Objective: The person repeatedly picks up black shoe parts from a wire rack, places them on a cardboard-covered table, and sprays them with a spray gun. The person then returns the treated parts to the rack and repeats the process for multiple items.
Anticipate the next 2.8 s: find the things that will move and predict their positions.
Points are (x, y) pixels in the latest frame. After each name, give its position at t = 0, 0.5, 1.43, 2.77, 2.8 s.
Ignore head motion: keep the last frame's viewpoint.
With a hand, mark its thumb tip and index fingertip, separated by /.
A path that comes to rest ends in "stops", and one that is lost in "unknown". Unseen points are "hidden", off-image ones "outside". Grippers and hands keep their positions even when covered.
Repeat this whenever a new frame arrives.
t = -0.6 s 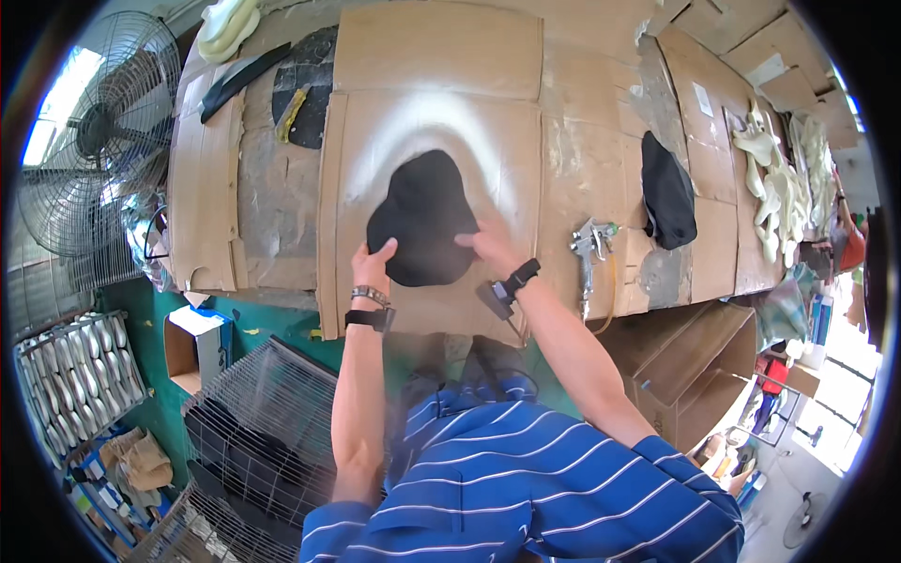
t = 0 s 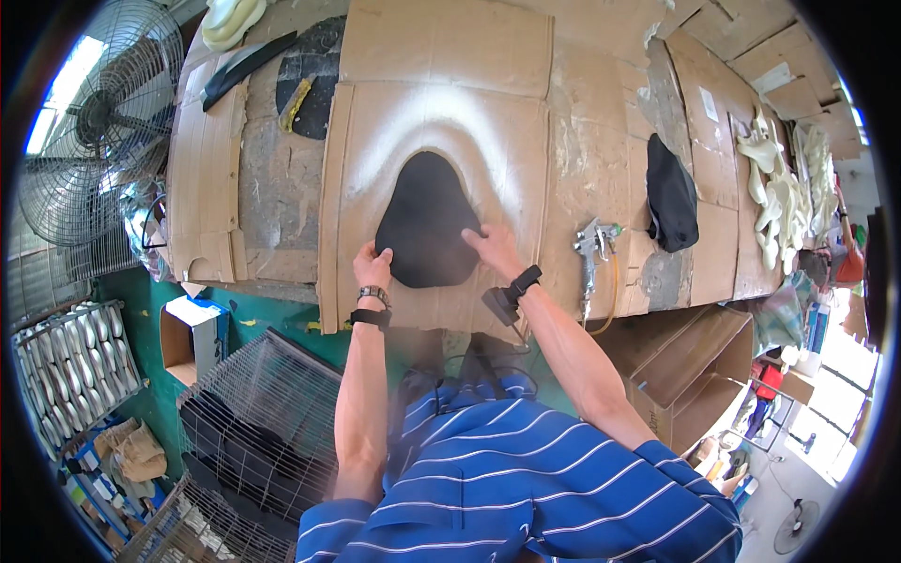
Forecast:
black pear-shaped fabric piece: (427, 222) (426, 222) (427, 221) (402, 229) (402, 229)
left hand: (387, 248)/(382, 242) (382, 246)/(375, 234) (399, 247)/(400, 232) (394, 263)/(402, 245) (394, 264)/(402, 245)
right hand: (465, 234)/(479, 248) (466, 240)/(477, 247) (465, 240)/(475, 244) (656, 240)/(666, 217) (657, 240)/(666, 217)

